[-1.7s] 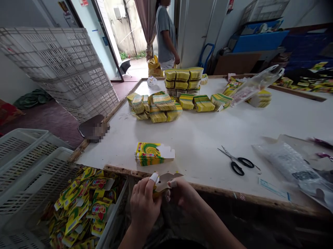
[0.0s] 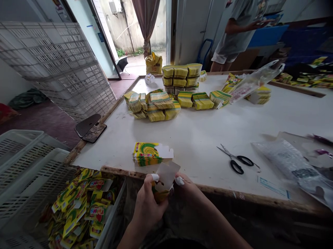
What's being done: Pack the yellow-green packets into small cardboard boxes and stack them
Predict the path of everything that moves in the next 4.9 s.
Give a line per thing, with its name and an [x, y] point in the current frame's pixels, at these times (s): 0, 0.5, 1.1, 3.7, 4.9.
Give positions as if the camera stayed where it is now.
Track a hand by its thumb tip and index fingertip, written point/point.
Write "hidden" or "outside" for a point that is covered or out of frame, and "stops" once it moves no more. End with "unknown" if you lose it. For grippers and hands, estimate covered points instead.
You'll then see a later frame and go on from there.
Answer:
small yellow-green cardboard box: [164, 184] [166, 188] [165, 191] [150, 193] [158, 191]
left hand: [163, 192]/[156, 178] [166, 198]/[160, 178] [171, 196]/[161, 180] unknown
right hand: [173, 176]/[169, 183] [164, 179]/[164, 185] [168, 179]/[159, 183] [148, 201]/[149, 188] [156, 194]/[155, 184]

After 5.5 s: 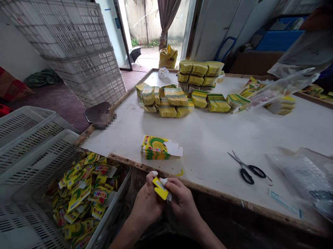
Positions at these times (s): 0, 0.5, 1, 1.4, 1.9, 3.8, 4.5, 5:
small yellow-green cardboard box: [161, 190] [161, 189] [163, 186] [167, 189] [168, 188] hidden hidden hidden
small yellow-green cardboard box: [160, 145] [160, 145] [160, 145] [160, 145] [160, 145] [157, 144] [137, 180] [156, 173]
left hand: [162, 195]/[157, 175] [163, 192]/[158, 175] [164, 193]/[157, 176] [163, 194]/[163, 179] [165, 195]/[165, 175] [117, 180]/[110, 172] [124, 175]/[141, 171] [148, 176]/[147, 174]
right hand: [166, 192]/[159, 186] [167, 191]/[159, 183] [166, 199]/[164, 177] [173, 181]/[170, 170] [171, 196]/[167, 178] [166, 152]/[163, 143] [145, 210]/[146, 184] [165, 180]/[166, 182]

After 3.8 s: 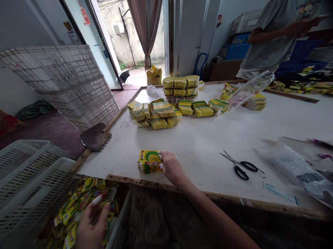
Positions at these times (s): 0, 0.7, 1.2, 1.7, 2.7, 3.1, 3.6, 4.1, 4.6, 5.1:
small yellow-green cardboard box: [152, 157] [136, 197] [154, 186] [157, 207] [167, 194] [166, 193] [166, 192] [167, 199] [163, 197] [161, 198]
left hand: [117, 202]/[109, 195] [122, 194]/[139, 187] [146, 191]/[145, 190] [152, 215]/[152, 182] [159, 199]/[156, 189] [158, 199]/[156, 188] [163, 202]/[155, 183] [166, 210]/[160, 192] [159, 208]/[156, 188] [160, 207]/[157, 187]
right hand: [162, 163]/[158, 155] [147, 228]/[145, 200] [162, 192]/[164, 194] [165, 203]/[161, 205] [172, 193]/[172, 194] [170, 194]/[170, 193] [173, 193]/[172, 194] [169, 201]/[165, 192] [172, 196]/[163, 179] [175, 199]/[164, 196]

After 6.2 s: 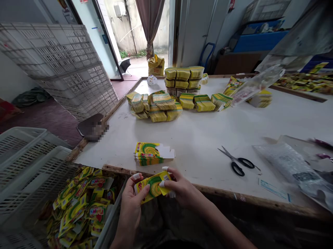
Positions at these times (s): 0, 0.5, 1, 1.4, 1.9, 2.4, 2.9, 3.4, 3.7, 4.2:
small yellow-green cardboard box: [152, 186] [155, 183] [97, 197] stops
small yellow-green cardboard box: [153, 150] [153, 150] [148, 150] [147, 149] [126, 185] [125, 189] [131, 182] [145, 177] [146, 199] [162, 183]
left hand: [149, 183]/[140, 175] [151, 183]/[146, 177] [87, 197]/[77, 195] [131, 181]/[128, 174] [117, 184]/[127, 170] [115, 184]/[126, 176] [117, 179]/[132, 170] [132, 179]/[139, 173] [112, 189]/[143, 176] [161, 192]/[150, 172]
right hand: [167, 192]/[160, 186] [166, 188]/[162, 167] [159, 156]/[155, 145] [161, 157]/[155, 144] [148, 194]/[143, 177] [147, 200]/[149, 194] [145, 199]/[150, 195] [154, 185]/[151, 182] [165, 185]/[158, 190] [172, 176]/[171, 172]

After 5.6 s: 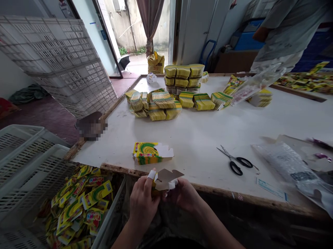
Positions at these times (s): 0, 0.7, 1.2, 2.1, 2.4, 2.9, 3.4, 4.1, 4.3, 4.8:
small yellow-green cardboard box: [164, 183] [163, 185] [161, 182] [152, 179] [153, 182] [136, 183] [103, 193] stops
small yellow-green cardboard box: [152, 150] [152, 150] [152, 150] [152, 150] [152, 150] [152, 150] [147, 148] [134, 184] [144, 182] [155, 188]
left hand: [155, 186]/[153, 172] [159, 193]/[157, 180] [156, 194]/[153, 174] [145, 180]/[137, 171] [147, 179]/[140, 172] [126, 183]/[120, 177] [110, 185]/[103, 182] [116, 190]/[138, 174] [136, 181]/[140, 177] [162, 200]/[154, 175]
right hand: [170, 182]/[165, 183] [164, 188]/[160, 182] [168, 186]/[160, 170] [168, 184]/[159, 177] [168, 187]/[160, 183] [157, 185]/[158, 163] [161, 156]/[154, 147] [142, 202]/[143, 185] [155, 185]/[159, 185] [167, 184]/[163, 175]

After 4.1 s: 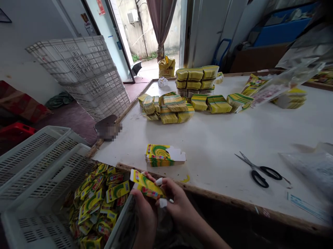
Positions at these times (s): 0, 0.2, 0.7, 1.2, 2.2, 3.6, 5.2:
small yellow-green cardboard box: [147, 185] [157, 184] [168, 191] [172, 192] [177, 182] [178, 181] [173, 185]
left hand: [131, 189]/[151, 177] [150, 183]/[152, 180] [175, 205]/[166, 178] [175, 200]/[165, 179] [165, 186]/[167, 174] [177, 190]/[170, 177] [169, 195]/[167, 177]
right hand: [156, 204]/[156, 187] [169, 189]/[172, 189] [181, 189]/[176, 179] [180, 174]/[173, 187] unknown

